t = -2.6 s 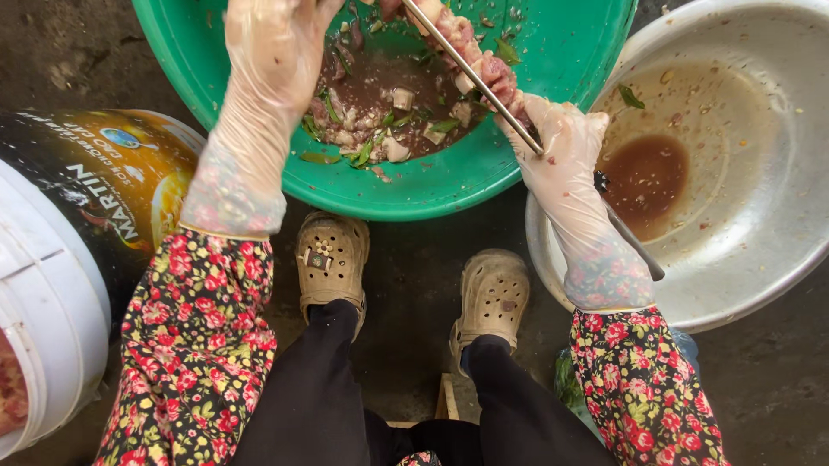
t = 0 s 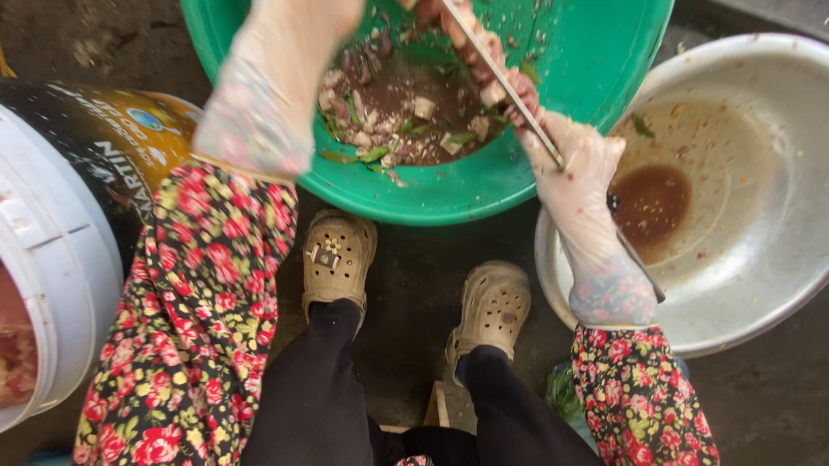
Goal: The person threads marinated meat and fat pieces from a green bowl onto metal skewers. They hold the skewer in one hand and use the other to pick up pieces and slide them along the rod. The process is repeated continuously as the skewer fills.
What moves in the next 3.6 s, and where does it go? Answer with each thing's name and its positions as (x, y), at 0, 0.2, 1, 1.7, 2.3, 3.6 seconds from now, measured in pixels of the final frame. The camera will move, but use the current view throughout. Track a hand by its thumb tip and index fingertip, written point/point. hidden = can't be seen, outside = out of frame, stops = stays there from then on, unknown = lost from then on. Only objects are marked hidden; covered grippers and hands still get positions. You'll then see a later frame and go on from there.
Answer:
metal skewer loaded with meat: (495, 71) (499, 92) (480, 74) (489, 88) (497, 89) (493, 94)
right hand: (520, 135)/(526, 131) (513, 138)/(522, 135) (516, 142)/(526, 143) (517, 150)/(528, 151) (515, 145)/(522, 140) (511, 146)/(524, 151)

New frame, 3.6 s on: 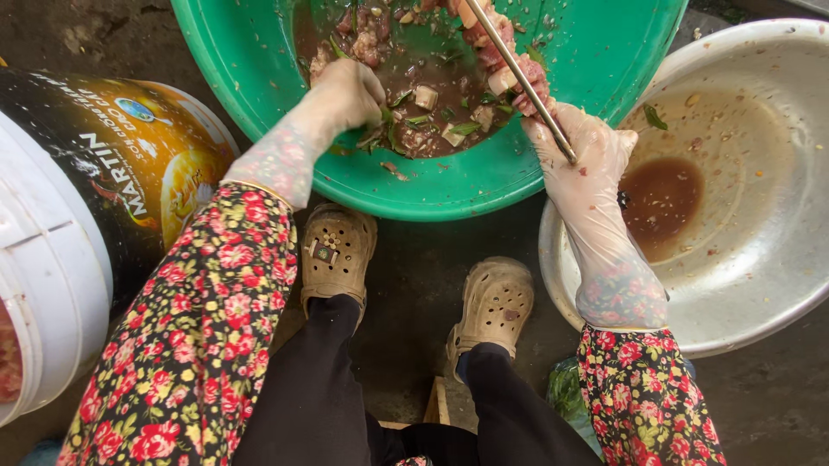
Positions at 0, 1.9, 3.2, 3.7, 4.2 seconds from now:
metal skewer loaded with meat: (508, 62) (488, 32) (476, 7) (476, 12) (499, 35)
left hand: (376, 117)/(379, 101) outside unknown

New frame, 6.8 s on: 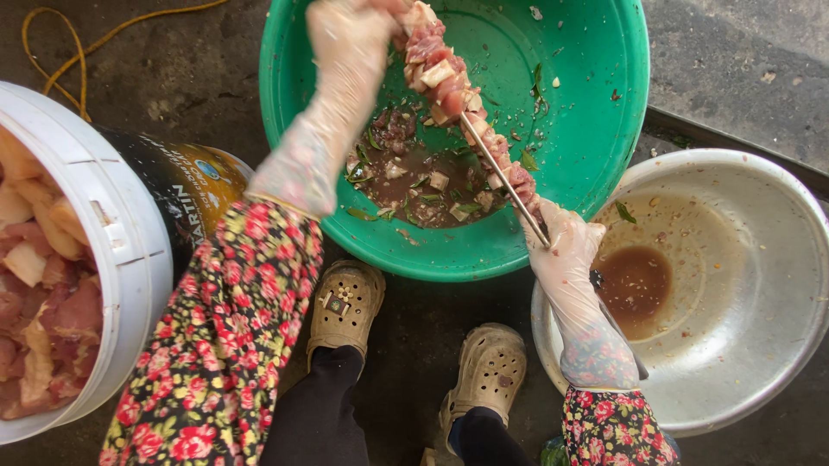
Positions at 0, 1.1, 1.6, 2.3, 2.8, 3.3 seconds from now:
metal skewer loaded with meat: (474, 127) (496, 147) (490, 144) (480, 129) (487, 133) (499, 151)
left hand: outside (381, 173)/(368, 165) (384, 120)/(386, 124) unknown

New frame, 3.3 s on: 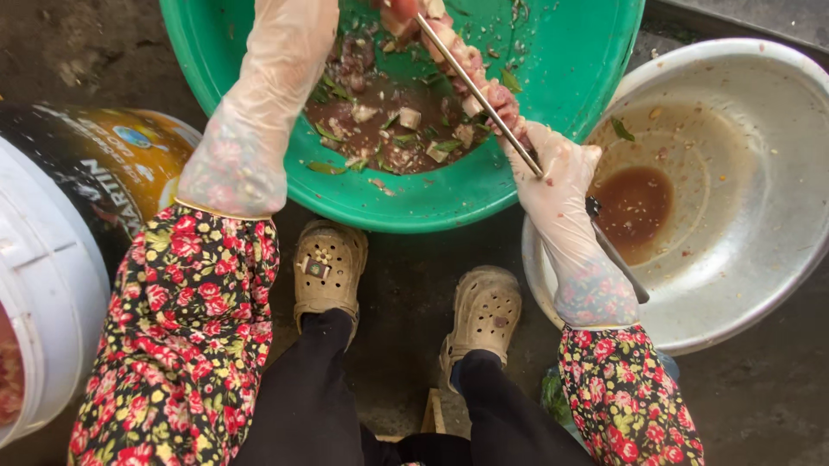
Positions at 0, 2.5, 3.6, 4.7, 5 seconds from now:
metal skewer loaded with meat: (469, 75) (461, 53) (469, 74) outside outside
green plastic bowl: (404, 62) (404, 62) (404, 62) (442, 38) (539, 90)
right hand: (503, 140)/(516, 143) (510, 141)/(518, 137) (504, 142)/(514, 134) outside outside

